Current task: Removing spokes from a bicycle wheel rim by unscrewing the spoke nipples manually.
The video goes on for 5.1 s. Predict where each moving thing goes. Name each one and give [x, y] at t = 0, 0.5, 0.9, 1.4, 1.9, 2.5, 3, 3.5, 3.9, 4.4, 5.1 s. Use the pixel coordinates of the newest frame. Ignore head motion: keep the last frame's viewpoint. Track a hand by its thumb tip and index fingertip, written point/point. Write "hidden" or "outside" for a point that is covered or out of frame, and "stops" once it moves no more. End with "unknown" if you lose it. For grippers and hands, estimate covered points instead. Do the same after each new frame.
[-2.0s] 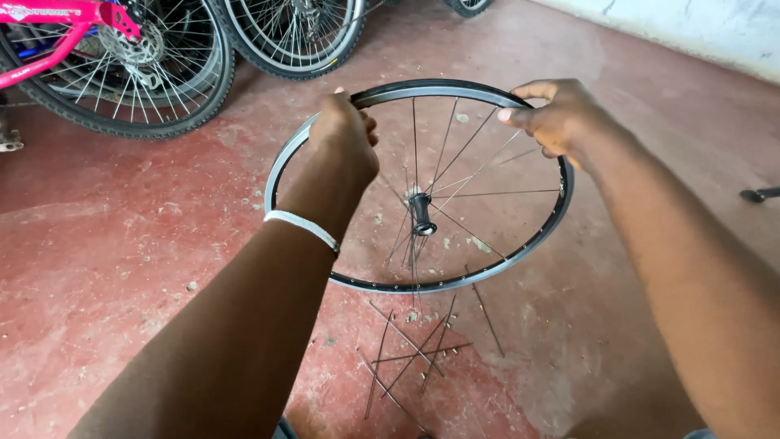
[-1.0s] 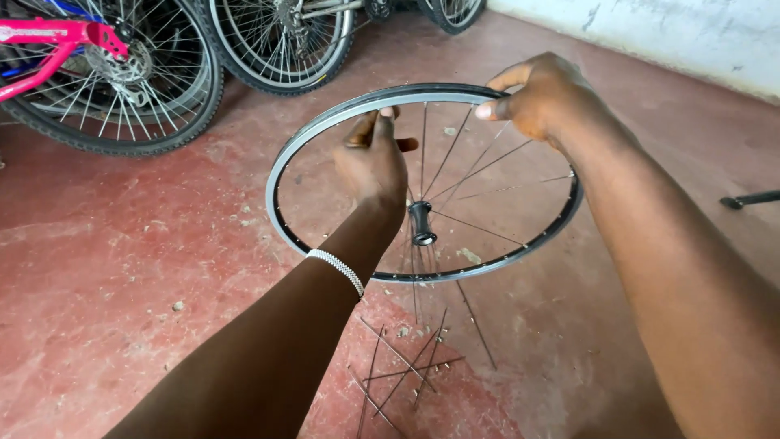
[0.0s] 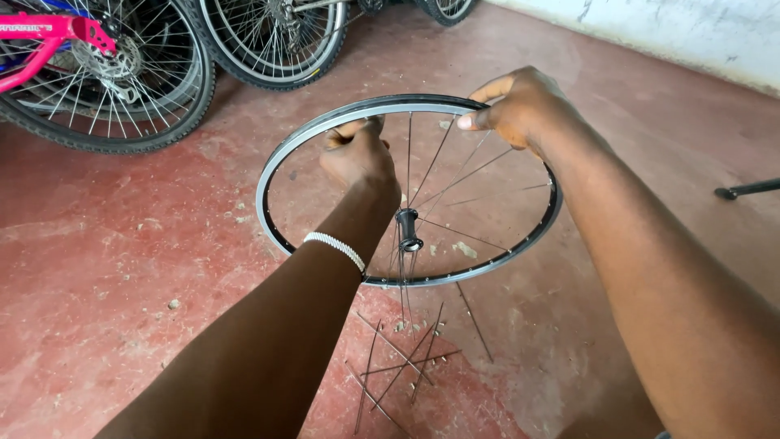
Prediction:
left hand: [372, 117]/[360, 126] [377, 124]/[382, 117] [376, 118]/[365, 132] [378, 123]/[375, 121] [374, 116]/[367, 116] [397, 116]/[381, 119] [405, 117]/[408, 117] [408, 116]/[407, 116] [409, 118]/[402, 117] [401, 115]/[409, 115] [401, 113]/[404, 117]
right hand: [466, 125]/[471, 108] [466, 125]/[475, 110] [466, 126]/[474, 111] [468, 125]/[477, 109] [462, 130]/[472, 113] [481, 129]/[492, 109] [493, 130]/[502, 113] [491, 128]/[508, 106] [493, 130]/[503, 111] [490, 131]/[499, 111] [487, 125]/[496, 109]

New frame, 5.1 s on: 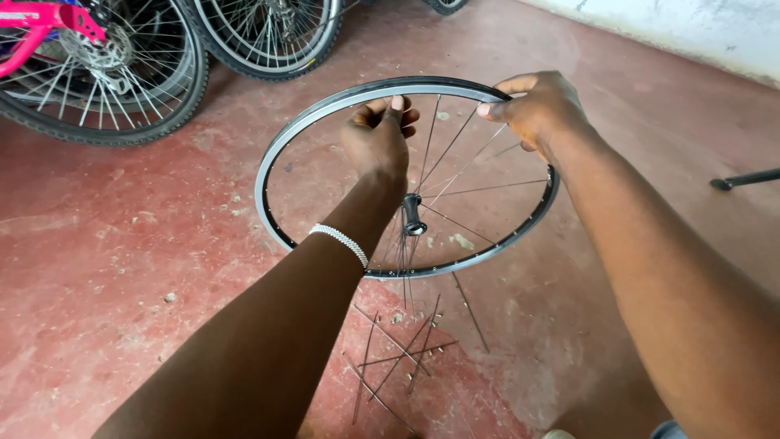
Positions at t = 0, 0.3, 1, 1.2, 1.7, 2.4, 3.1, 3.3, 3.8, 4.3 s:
black and silver bicycle wheel rim with hub and spokes: [408, 185] [407, 185] [416, 182] [429, 186] [432, 194] [434, 192] [421, 190] [409, 187] [404, 186] [402, 186]
left hand: [397, 100]/[400, 104] [401, 102]/[386, 108] [377, 71]/[401, 87] [406, 83]/[429, 94] [439, 89]/[461, 96] [438, 89]/[476, 105] [368, 89]/[424, 102] [334, 93]/[394, 98] [426, 111]/[433, 112] [421, 107]/[415, 112]
right hand: [485, 112]/[494, 96] [483, 110]/[493, 92] [491, 111]/[498, 100] [455, 92]/[473, 81] [476, 82]/[492, 76] [472, 88]/[504, 81] [521, 46]/[499, 56] [477, 98]/[483, 104] [462, 96]/[471, 97] [455, 94]/[465, 97]

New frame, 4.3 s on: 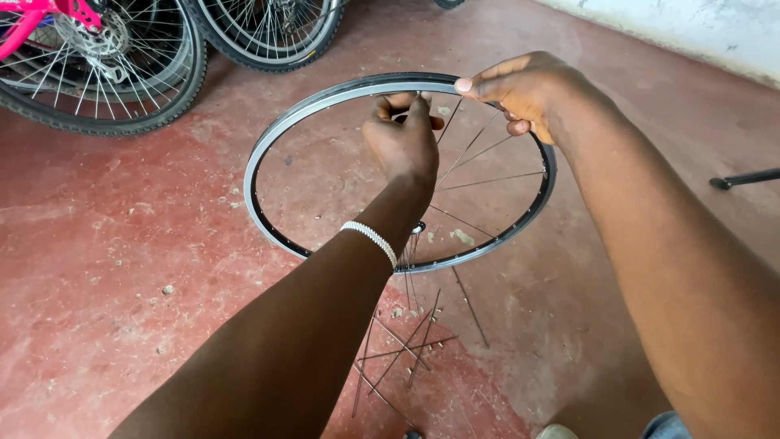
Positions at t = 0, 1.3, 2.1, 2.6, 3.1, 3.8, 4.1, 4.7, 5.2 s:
black and silver bicycle wheel rim with hub and spokes: [402, 179] [404, 177] [402, 178] [403, 176] [402, 175] [404, 178] [416, 182] [425, 187] [427, 186]
left hand: [424, 100]/[417, 104] [413, 96]/[423, 94] [405, 98]/[405, 94] [407, 102]/[408, 87] [414, 91]/[400, 98] [397, 66]/[416, 79] [428, 67]/[449, 81] [440, 77]/[462, 94] [448, 76]/[476, 92]
right hand: [459, 87]/[469, 90] [453, 83]/[464, 89] [448, 81]/[458, 86] [449, 81]/[463, 87] [448, 76]/[459, 83] [450, 81]/[467, 80] [447, 71]/[472, 74] [474, 85]/[492, 88] [461, 86]/[480, 97]

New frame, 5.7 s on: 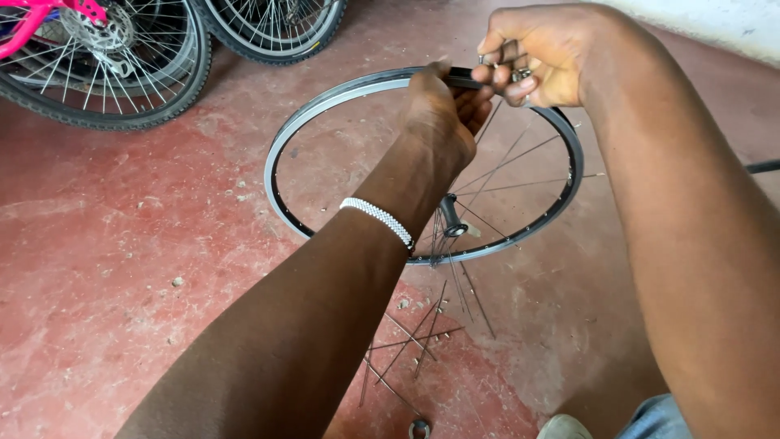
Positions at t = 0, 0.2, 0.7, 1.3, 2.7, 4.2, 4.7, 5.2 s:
black and silver bicycle wheel rim with hub and spokes: [427, 172] [422, 170] [393, 172] [399, 166] [407, 166] stops
left hand: [437, 64]/[467, 75] [419, 59]/[452, 72] [428, 66]/[450, 79] [438, 89]/[439, 90] [383, 83]/[385, 80] [379, 82]/[387, 78] [384, 78]/[369, 77] [377, 80]/[386, 78]
right hand: [491, 50]/[490, 57] [492, 52]/[485, 54] [468, 76]/[477, 88] [494, 70]/[507, 86] [465, 101]/[473, 83] stops

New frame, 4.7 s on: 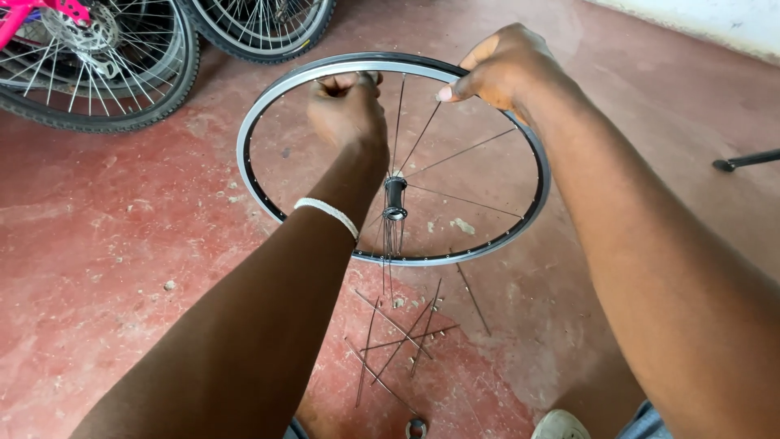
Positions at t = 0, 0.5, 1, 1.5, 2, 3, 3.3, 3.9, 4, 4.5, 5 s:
black and silver bicycle wheel rim with hub and spokes: [394, 165] [393, 166] [395, 164] [395, 164] [401, 163] [417, 174] [422, 175] [421, 174] [418, 170] [386, 169] [389, 170]
left hand: [367, 80]/[352, 80] [360, 83]/[370, 81] [374, 82]/[363, 74] [370, 82]/[369, 82] [374, 74]/[381, 78] [426, 56]/[451, 71] [436, 62]/[461, 68] [438, 67]/[470, 73] [415, 65]/[450, 72] [323, 74]/[353, 75] [414, 82]/[421, 86]
right hand: [447, 101]/[457, 81] [444, 102]/[458, 78] [448, 99]/[464, 76] [448, 101]/[462, 79] [455, 97]/[472, 73] [449, 51]/[474, 64] [485, 59]/[500, 55] [474, 54]/[485, 61] [482, 42]/[481, 51] [465, 65]/[468, 77] [471, 61]/[476, 74]

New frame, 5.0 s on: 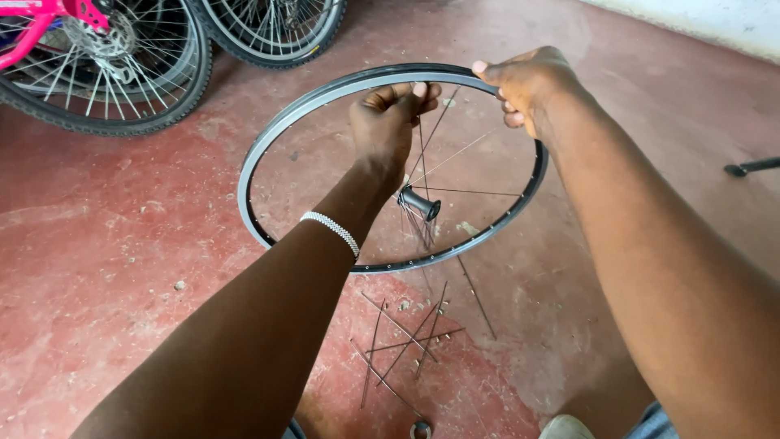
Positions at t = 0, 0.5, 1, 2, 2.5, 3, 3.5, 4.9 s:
black and silver bicycle wheel rim with hub and spokes: [395, 173] [392, 173] [397, 172] [393, 172] [394, 173] [393, 172] [393, 171] [415, 180]
left hand: [421, 87]/[428, 90] [414, 88]/[405, 91] [412, 94]/[425, 90] [410, 92]/[406, 96] [406, 98]/[423, 101] [399, 93]/[387, 103] [402, 86]/[420, 90] [445, 84]/[463, 97]
right hand: [478, 66]/[483, 79] [472, 67]/[479, 82] [477, 66]/[482, 76] [470, 66]/[477, 78] [474, 67]/[478, 79] [463, 68]/[472, 79] [475, 67]/[480, 78] [460, 75]/[489, 76]

